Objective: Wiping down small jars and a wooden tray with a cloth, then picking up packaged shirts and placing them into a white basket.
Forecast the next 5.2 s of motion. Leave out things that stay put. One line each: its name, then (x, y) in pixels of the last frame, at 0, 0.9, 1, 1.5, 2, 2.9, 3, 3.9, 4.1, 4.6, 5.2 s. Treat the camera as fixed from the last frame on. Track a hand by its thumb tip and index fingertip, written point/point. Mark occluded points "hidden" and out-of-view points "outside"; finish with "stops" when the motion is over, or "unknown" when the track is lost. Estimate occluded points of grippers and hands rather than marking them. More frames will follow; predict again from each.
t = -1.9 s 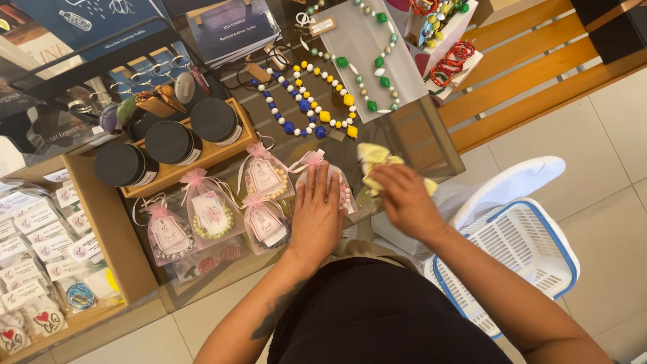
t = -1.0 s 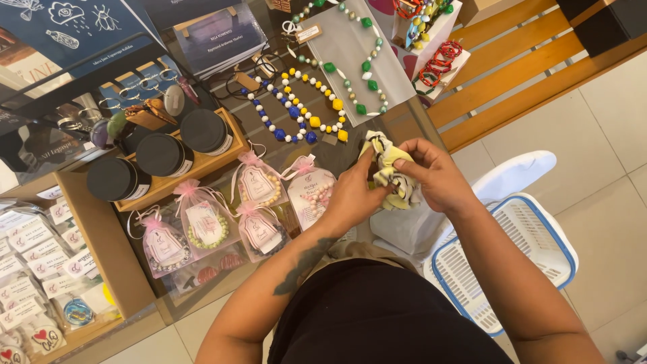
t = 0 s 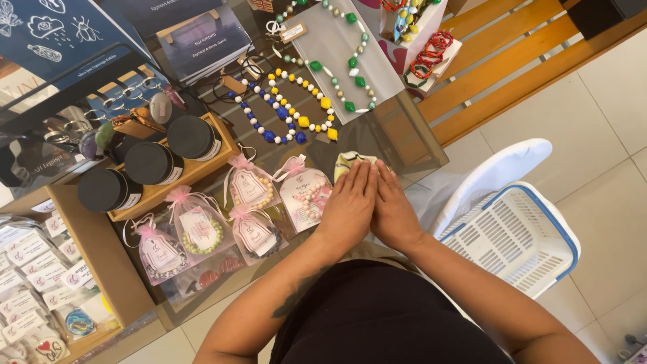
yellow patterned cloth: (356, 167) (369, 136) (370, 145) (373, 143) (377, 132) (363, 167) (376, 163) (351, 167) (377, 165) (386, 155) (392, 142)
left hand: (361, 199)/(371, 163) (369, 170)/(369, 139) (371, 179)/(370, 148) (370, 183)/(371, 149) (376, 169)/(376, 137) (362, 211)/(362, 174) (370, 207)/(374, 169) (356, 208)/(351, 173) (370, 216)/(373, 177) (343, 216)/(331, 188) (366, 209)/(359, 177)
right hand: (370, 204)/(368, 169) (379, 167)/(373, 140) (381, 177)/(377, 148) (379, 175)/(377, 148) (383, 164)/(382, 137) (380, 201)/(371, 172) (394, 195)/(381, 168) (371, 195)/(356, 171) (401, 188)/(381, 166) (401, 180)/(380, 156) (399, 174)/(383, 143)

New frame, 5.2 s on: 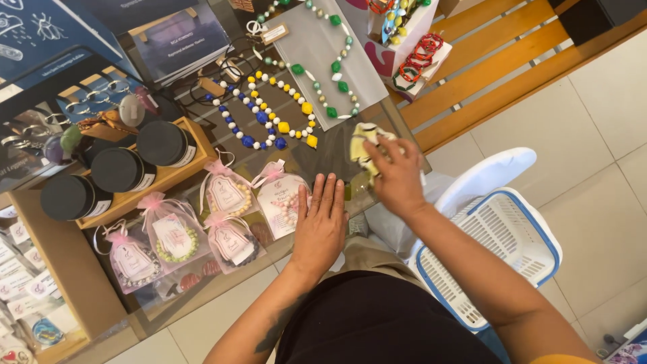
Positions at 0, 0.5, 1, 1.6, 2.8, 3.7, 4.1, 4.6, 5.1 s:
yellow patterned cloth: (372, 147) (348, 164) (352, 165) (355, 163) (367, 159) (507, 142) (450, 190) (381, 230) (356, 192)
chair with white cover: (478, 180) (478, 180) (491, 193) (523, 162) (551, 152) (544, 149) stops
white basket with blue rim: (487, 256) (487, 256) (511, 259) (509, 234) (490, 227) stops
left hand: (345, 216)/(338, 183) (391, 218)/(385, 164) (365, 195)/(383, 159) (370, 194)/(384, 156) (377, 189)/(391, 153) (494, 166)/(524, 121) (467, 259)/(468, 213) (343, 242)/(335, 228) (327, 205)/(316, 203)
right hand: (379, 180)/(363, 149) (385, 178)/(375, 148) (451, 212)/(446, 197) (506, 153)/(510, 137) (547, 118)/(571, 100) (522, 152)/(528, 136) (461, 183)/(460, 160) (398, 212)/(385, 208) (352, 201)/(353, 186)

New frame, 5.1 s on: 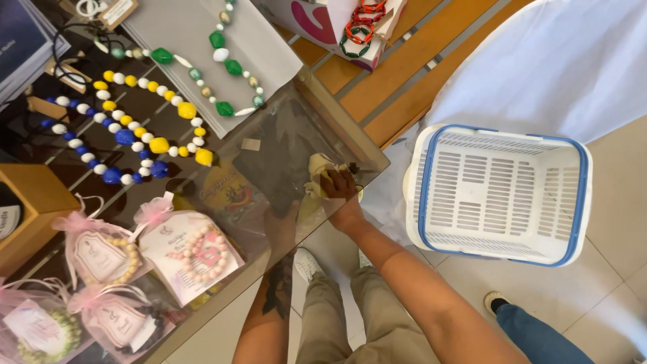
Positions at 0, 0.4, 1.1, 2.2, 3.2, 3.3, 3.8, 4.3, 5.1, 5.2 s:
yellow patterned cloth: (323, 182) (310, 208) (377, 267) (515, 198) (534, 235) (533, 238) (511, 221) (394, 253) (298, 239) (306, 234)
packaged black shirt: (286, 162) (290, 186) (340, 308) (500, 185) (518, 211) (515, 220) (491, 206) (466, 205) stops
packaged purple shirt: (227, 194) (227, 194) (227, 194) (227, 194) (227, 194) (227, 194) (227, 194) (227, 194) (227, 194) (259, 196)
left hand: (295, 203)/(285, 203) (287, 224)/(282, 207) (298, 287)/(302, 268) (434, 200)/(429, 182) (466, 213)/(462, 203) (466, 217)/(462, 207) (458, 215)/(443, 189) (355, 238)/(349, 221) (260, 266)/(255, 262) (267, 263)/(262, 262)
right hand: (323, 193)/(318, 176) (315, 217)/(302, 201) (371, 276)/(367, 254) (507, 205)/(512, 190) (527, 232)/(529, 217) (526, 234)/(527, 219) (508, 223)/(506, 208) (381, 237)/(375, 225) (283, 224)/(282, 211) (295, 219)/(291, 206)

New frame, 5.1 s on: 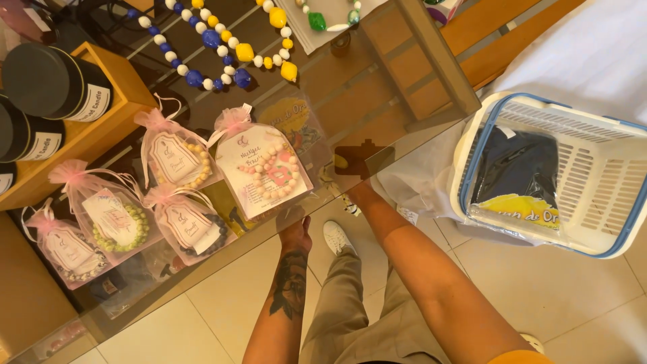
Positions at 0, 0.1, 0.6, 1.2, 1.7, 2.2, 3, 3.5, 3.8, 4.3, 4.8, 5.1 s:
yellow patterned cloth: (344, 187) (352, 184) (392, 206) (409, 215) (426, 226) (484, 243) (541, 241) (527, 234) (490, 214) (316, 226) (281, 227) (275, 212)
packaged purple shirt: (295, 142) (309, 142) (339, 170) (354, 186) (370, 200) (415, 204) (499, 189) (498, 186) (495, 176) stops
left hand: (295, 209)/(289, 206) (302, 207)/(296, 207) (318, 197)/(317, 198) (329, 200)/(333, 195) (344, 196)/(349, 189) (396, 205)/(401, 198) (493, 185)/(491, 173) (478, 192)/(464, 165) (454, 200)/(449, 179) (297, 219)/(296, 208) (254, 235)/(248, 224) (216, 233)/(199, 228)
right hand: (333, 170)/(333, 158) (345, 167)/(343, 154) (388, 189)/(384, 185) (401, 200)/(397, 190) (415, 213)/(408, 201) (471, 232)/(463, 215) (539, 225)/(533, 215) (528, 220)/(529, 212) (487, 200)/(491, 190) (303, 213)/(306, 196) (266, 222)/(266, 208) (261, 202)/(258, 195)

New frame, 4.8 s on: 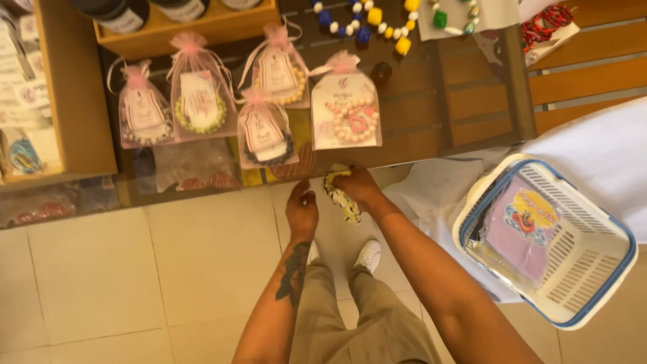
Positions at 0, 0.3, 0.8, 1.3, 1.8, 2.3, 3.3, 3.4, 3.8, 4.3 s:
yellow patterned cloth: (342, 193) (333, 181) (331, 178) (352, 181) (365, 206) (534, 278) (543, 261) (513, 252) (379, 228) (285, 207)
packaged yellow shirt: (278, 165) (278, 165) (288, 145) (315, 159) (334, 180) (505, 225) (543, 227) stops
left hand: (309, 192)/(306, 180) (274, 176)/(261, 165) (279, 167)/(273, 165) (288, 153)/(270, 142) (323, 172)/(315, 182) (503, 215)/(499, 209) (513, 233)/(507, 213) (496, 228)/(491, 213) (364, 210)/(365, 201) (266, 200)/(263, 191)
right hand: (333, 182)/(333, 171) (325, 165)/(323, 159) (319, 163)/(323, 152) (342, 165)/(353, 152) (361, 186)/(362, 176) (538, 257)/(533, 245) (549, 246)/(551, 243) (522, 233)/(518, 229) (374, 206)/(372, 201) (271, 189)/(274, 184)

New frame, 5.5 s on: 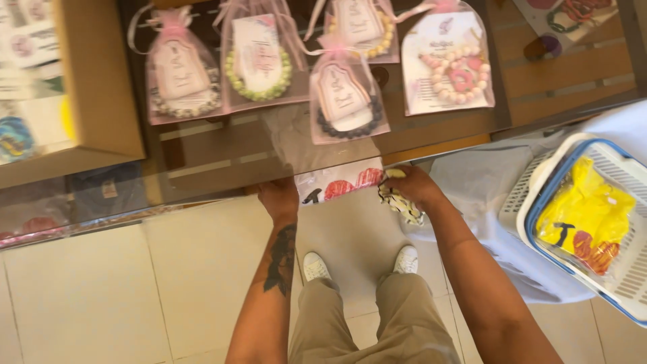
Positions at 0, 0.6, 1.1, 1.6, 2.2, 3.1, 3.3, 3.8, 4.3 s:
yellow patterned cloth: (399, 196) (378, 202) (472, 248) (593, 307) (586, 285) (383, 221) (351, 230) (297, 236) (234, 222)
packaged white shirt: (329, 162) (341, 173) (460, 190) (638, 237) (622, 226) (608, 220) (608, 220) (608, 220) hidden
left hand: (284, 167)/(267, 166) (301, 174)/(286, 161) (398, 200)/(389, 181) (563, 229)/(555, 208) (547, 223)/(541, 192) (372, 207)/(364, 203) (345, 219)/(341, 210) (280, 225)/(283, 220) (183, 223)/(173, 218)
right hand: (386, 185)/(383, 180) (368, 180)/(369, 167) (467, 230)/(473, 217) (598, 284)/(592, 276) (590, 265)/(606, 266) (393, 206)/(386, 195) (354, 222)/(353, 207) (290, 226)/(289, 214) (218, 201)/(226, 193)

